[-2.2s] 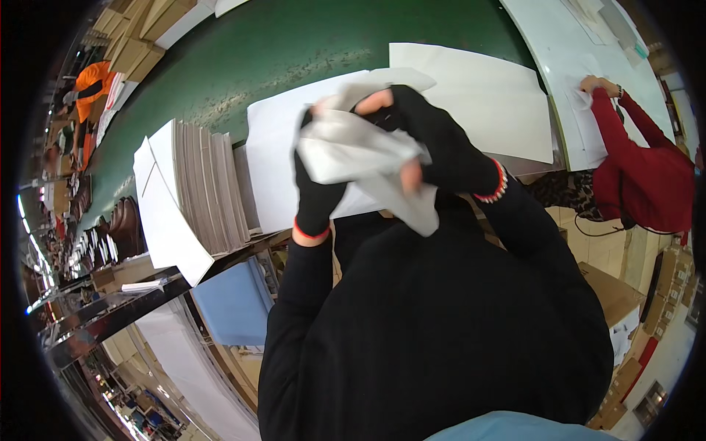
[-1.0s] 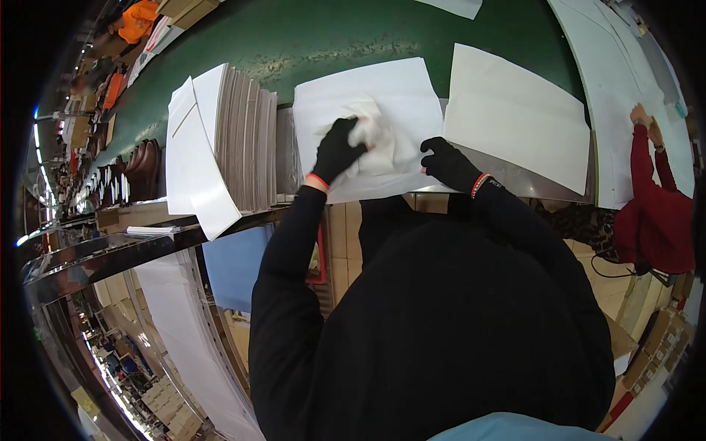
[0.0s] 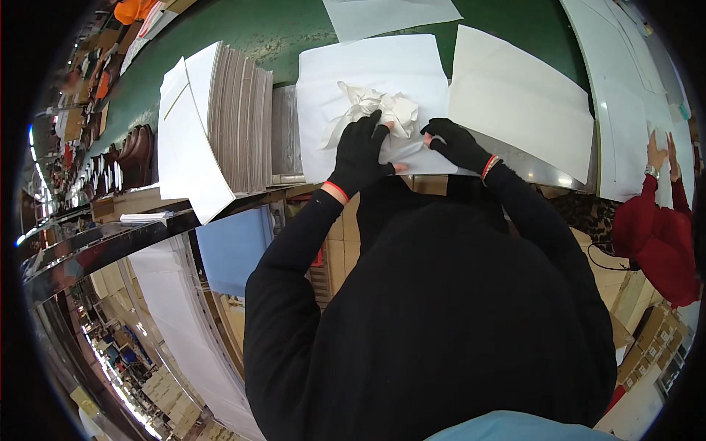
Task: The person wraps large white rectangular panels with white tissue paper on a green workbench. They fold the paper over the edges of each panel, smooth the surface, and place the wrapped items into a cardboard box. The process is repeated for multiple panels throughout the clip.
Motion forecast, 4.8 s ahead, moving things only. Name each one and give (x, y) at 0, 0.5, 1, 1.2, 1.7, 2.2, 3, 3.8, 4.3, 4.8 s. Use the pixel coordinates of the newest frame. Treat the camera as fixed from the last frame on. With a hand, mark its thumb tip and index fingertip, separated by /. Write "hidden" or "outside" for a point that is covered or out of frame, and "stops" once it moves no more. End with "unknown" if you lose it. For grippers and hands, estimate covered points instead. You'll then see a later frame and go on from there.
crumpled cream paper: (373, 112) (394, 126) hidden hidden hidden hidden hidden hidden hidden hidden
white tissue sheet: (381, 83) (374, 157) (373, 121) (369, 122) (368, 94) (348, 79) (330, 94) (413, 70) outside (483, 176)
left hand: (399, 156)/(392, 120) (389, 130)/(376, 116) (394, 142)/(394, 110) (381, 144)/(378, 116) (369, 92)/(357, 86) (383, 130)/(367, 101) (338, 99)/(336, 101) (376, 152)/(358, 128) (381, 101)/(355, 48) (410, 100)/(397, 70)
right hand: (430, 145)/(425, 133) (420, 160)/(420, 135) (402, 146)/(390, 118) (399, 138)/(389, 115) (390, 92)/(397, 85) (393, 152)/(389, 138) (402, 125)/(393, 94) (443, 96)/(441, 85) (441, 122)/(435, 93) (421, 184)/(416, 148)

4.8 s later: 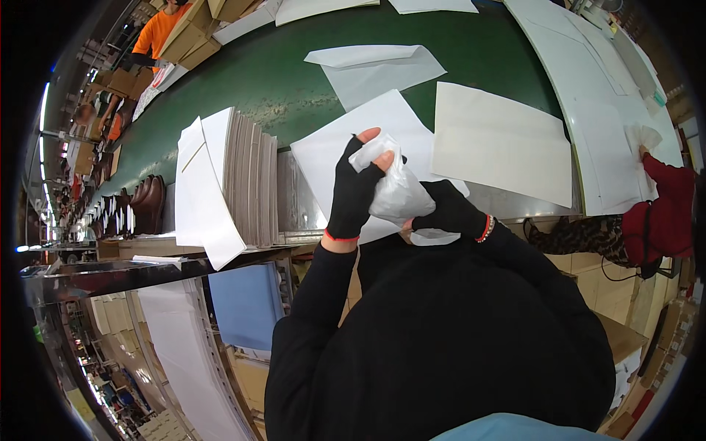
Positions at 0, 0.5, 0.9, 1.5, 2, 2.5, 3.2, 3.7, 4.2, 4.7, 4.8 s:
white tissue sheet: (397, 187) (427, 188) (417, 192) (415, 188) (415, 171) (419, 185) (426, 185) (434, 190) (432, 197) (465, 191) (505, 218)
left hand: (392, 157)/(381, 133) (440, 200)/(425, 161) (409, 182)/(391, 142) (396, 171)/(384, 144) (409, 170)/(390, 151) (413, 183)/(406, 167) (417, 190)/(413, 180) (424, 186)/(420, 181) (399, 160)/(434, 164) (441, 170)/(447, 165) (449, 180)/(448, 169)
right hand: (410, 229)/(403, 199) (431, 219)/(423, 191) (436, 222)/(433, 202) (440, 178)/(432, 152) (430, 180)/(422, 149) (424, 208)/(421, 181) (436, 204)/(434, 182) (464, 129)/(434, 174) (465, 145)/(427, 128) (450, 213)/(449, 183) (499, 226)/(499, 211)

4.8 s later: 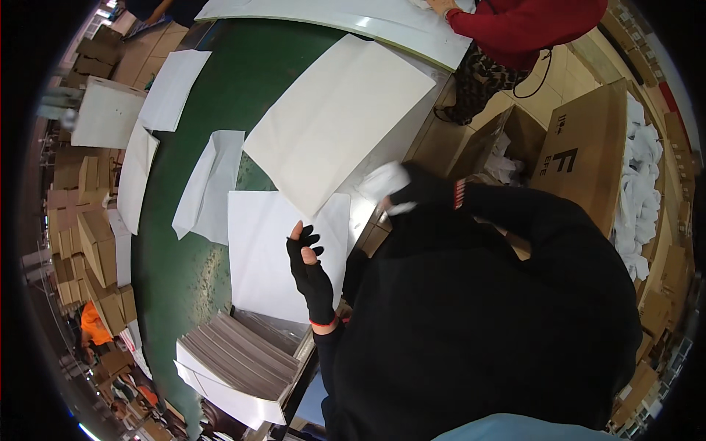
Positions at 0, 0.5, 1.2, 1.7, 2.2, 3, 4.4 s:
creased white tissue sheet: (212, 187) (212, 187) (214, 189) (193, 179) (268, 261) (283, 279) (274, 279)
stack of white tissue sheets: (278, 254) (273, 255) (231, 270) (219, 268) stops
left hand: (303, 244)/(301, 223) (299, 290)/(267, 287) (296, 293)/(266, 286) (296, 293)/(266, 286) (242, 323)/(245, 296) (291, 306)/(263, 308) (260, 245)/(231, 258)
right hand: (387, 201)/(377, 184) (454, 94)/(456, 84) (244, 173)/(235, 163) (185, 152)/(185, 153) (302, 234)/(299, 221) (272, 245)/(234, 232) (324, 260)/(284, 245)

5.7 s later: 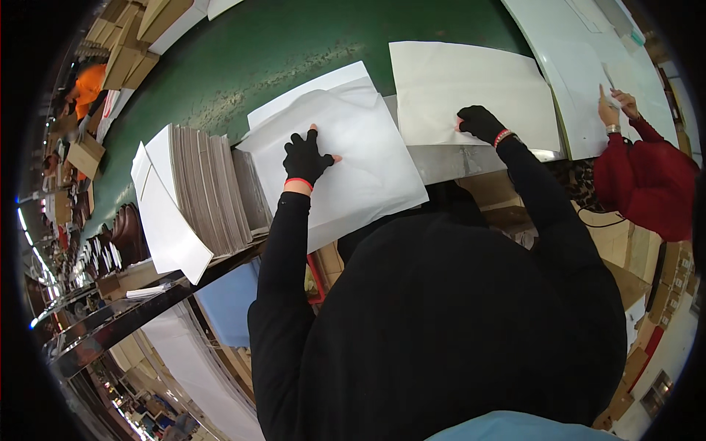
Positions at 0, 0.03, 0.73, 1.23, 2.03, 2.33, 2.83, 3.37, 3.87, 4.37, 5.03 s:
creased white tissue sheet: (339, 163) (340, 163) (334, 161) (334, 161) (334, 161) (334, 161) (334, 161) (334, 161) (334, 161) (334, 161) (371, 186)
cream paper sheet: (472, 96) (473, 96) (475, 96) (493, 96) (501, 106) (491, 101) (480, 56) (307, 125) (315, 120) (321, 144) (337, 153)
left hand: (336, 161)/(313, 129) (336, 161)/(313, 130) (337, 160)/(318, 136) (337, 160)/(318, 136) (338, 160)/(322, 143) (336, 160)/(321, 142) (334, 136)/(296, 115) (239, 172)/(221, 157) (323, 167)/(287, 145) (277, 155)/(254, 138) (333, 181)/(327, 149)
right hand: (459, 128)/(462, 124) (459, 127)/(462, 122) (490, 111)/(485, 111) (474, 128)/(481, 112) (472, 126)/(479, 116) (482, 114)/(485, 110) (509, 48)/(511, 49) (428, 63)/(414, 52) (317, 161)/(291, 115) (352, 134)/(348, 102) (403, 199)/(395, 188)

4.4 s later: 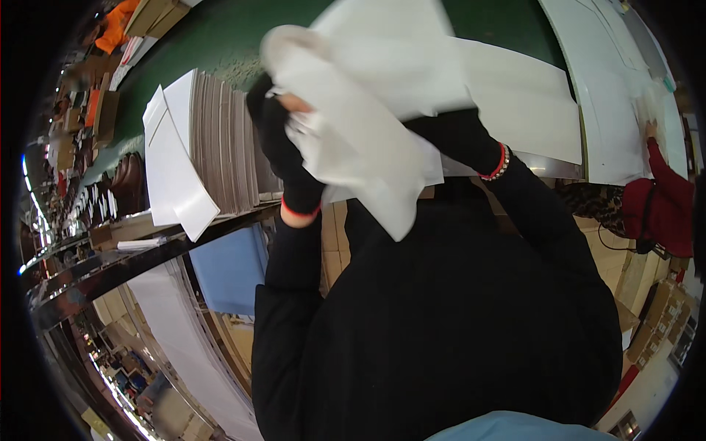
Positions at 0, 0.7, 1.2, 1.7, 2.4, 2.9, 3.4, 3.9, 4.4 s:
creased white tissue sheet: (429, 168) (396, 167) (382, 176) (360, 143) (375, 142) (358, 123) (367, 106) (365, 111) (392, 88)
cream paper sheet: (364, 110) (365, 127) (377, 130) (381, 134) (398, 118) hidden hidden hidden hidden
left hand: (312, 114)/(290, 91) (355, 155)/(354, 122) (359, 129)/(363, 117) (399, 184)/(387, 142) (381, 150)/(370, 122) (358, 130)/(344, 111) (373, 128)/(354, 114) (352, 114)/(356, 114) (325, 106)/(316, 83)
right hand: (396, 107)/(398, 75) (423, 186)/(417, 173) (427, 186)/(419, 171) (425, 159)/(428, 155) (393, 165)/(381, 133) (366, 115)/(376, 102) (399, 118)/(403, 123) (359, 115)/(364, 121) (392, 112)/(389, 95)

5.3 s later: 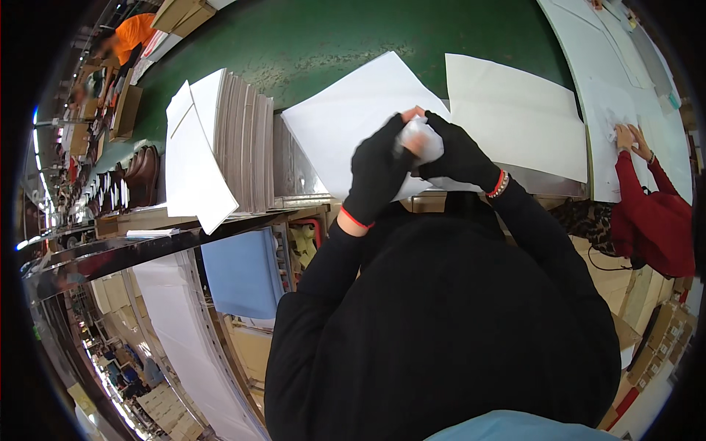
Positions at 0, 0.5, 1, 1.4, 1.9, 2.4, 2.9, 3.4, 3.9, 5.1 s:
creased white tissue sheet: (421, 141) (428, 169) (408, 127) (412, 130) (418, 142) (439, 142) (500, 62) (532, 37) stops
cream paper sheet: (516, 115) (516, 115) (516, 115) (516, 115) (516, 115) (516, 115) (516, 115) (515, 121) (508, 119) (465, 129)
stack of white tissue sheets: (359, 123) (359, 123) (359, 123) (359, 123) (359, 123) (359, 123) (379, 117) (373, 113) (384, 108) (384, 108)
left hand: (424, 142)/(416, 117) (407, 158)/(408, 125) (412, 140)/(388, 108) (424, 139)/(418, 124) (399, 113)/(411, 133) (419, 116)/(423, 99) (419, 164)/(391, 135) (380, 178)/(364, 138) (398, 169)/(371, 125) (398, 89)/(391, 94)
right hand: (417, 175)/(420, 107) (457, 205)/(448, 173) (443, 138)/(442, 119) (421, 140)/(427, 117) (440, 143)/(428, 139) (440, 97)/(436, 79) (481, 81)/(499, 64) (506, 148)/(511, 149) (517, 124)/(517, 117) (515, 163)/(523, 154)

